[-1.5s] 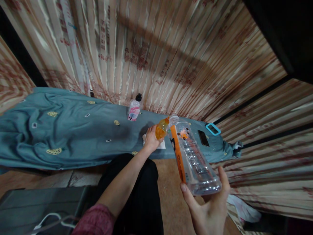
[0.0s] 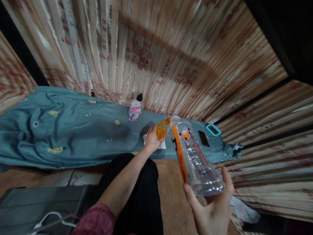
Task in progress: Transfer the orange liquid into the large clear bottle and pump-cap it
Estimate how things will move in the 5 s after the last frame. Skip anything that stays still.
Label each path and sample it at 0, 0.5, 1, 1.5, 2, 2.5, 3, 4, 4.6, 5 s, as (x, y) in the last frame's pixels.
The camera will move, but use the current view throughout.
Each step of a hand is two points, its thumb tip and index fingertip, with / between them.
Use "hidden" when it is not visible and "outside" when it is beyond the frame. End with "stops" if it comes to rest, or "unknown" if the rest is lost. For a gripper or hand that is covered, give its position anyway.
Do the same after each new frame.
large clear bottle with orange label: (195, 159) (193, 160) (189, 156) (176, 149) (134, 131) (127, 119) (125, 121) stops
orange pump cap with tube: hidden hidden hidden (186, 136) (186, 136) (186, 136) (185, 137) (279, 154) (211, 105) (182, 114)
left hand: (163, 138)/(161, 126) (163, 138)/(161, 126) (163, 139)/(161, 125) (157, 131)/(152, 122) (140, 136)/(129, 126) (133, 130)/(121, 116) (130, 134)/(112, 117) (165, 138)/(160, 126) stops
right hand: (184, 183)/(225, 169) (182, 183)/(222, 171) (194, 181)/(195, 169) (188, 174)/(177, 160) (145, 158)/(145, 146) (174, 148)/(177, 146) (182, 143)/(186, 143) (251, 147)/(244, 147) (192, 112)/(191, 115) (168, 124)/(170, 120)

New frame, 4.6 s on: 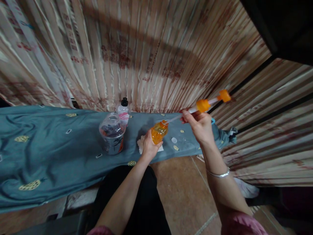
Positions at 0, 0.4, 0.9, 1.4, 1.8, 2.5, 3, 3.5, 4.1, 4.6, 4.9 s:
orange pump cap with tube: (203, 106) (172, 118) (165, 121) stops
right hand: (183, 112)/(183, 116) (161, 128)/(162, 122) (165, 126)/(163, 120) (161, 127)/(166, 121) (162, 126)/(164, 121) (160, 127)/(165, 120) (163, 127)/(162, 122) (159, 127)/(164, 122) (164, 126)/(163, 120) (165, 130)/(162, 124) (165, 129)/(160, 123)

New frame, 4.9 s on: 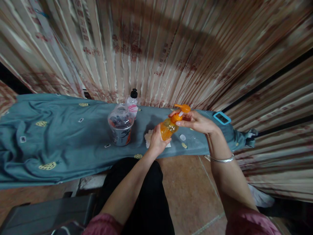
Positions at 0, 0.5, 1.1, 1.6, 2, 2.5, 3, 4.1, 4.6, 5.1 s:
orange pump cap with tube: (178, 116) (177, 116) (176, 116) (177, 115) (177, 117) (177, 116) (178, 116) (176, 116) (176, 116) (172, 114)
right hand: (176, 124)/(171, 118) (169, 119)/(174, 117) (168, 119)/(173, 117) (171, 118)/(172, 116) (169, 123)/(172, 118) (171, 121)/(172, 115) (172, 121)/(172, 115) (171, 118)/(174, 115) (170, 117)/(175, 114) (164, 136)/(167, 133)

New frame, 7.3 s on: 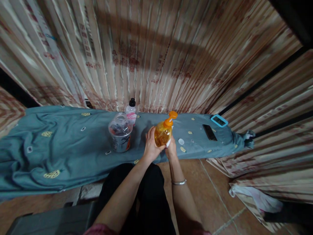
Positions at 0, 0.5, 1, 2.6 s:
white tissue: (168, 142) (170, 130) (172, 139) (177, 134)
left hand: (164, 145)/(157, 127) (164, 139)/(154, 126) (156, 143)/(154, 128) (159, 147)/(158, 136)
right hand: (166, 130)/(166, 128) (166, 131)/(170, 125) (166, 139)/(169, 134) (167, 135)/(170, 130)

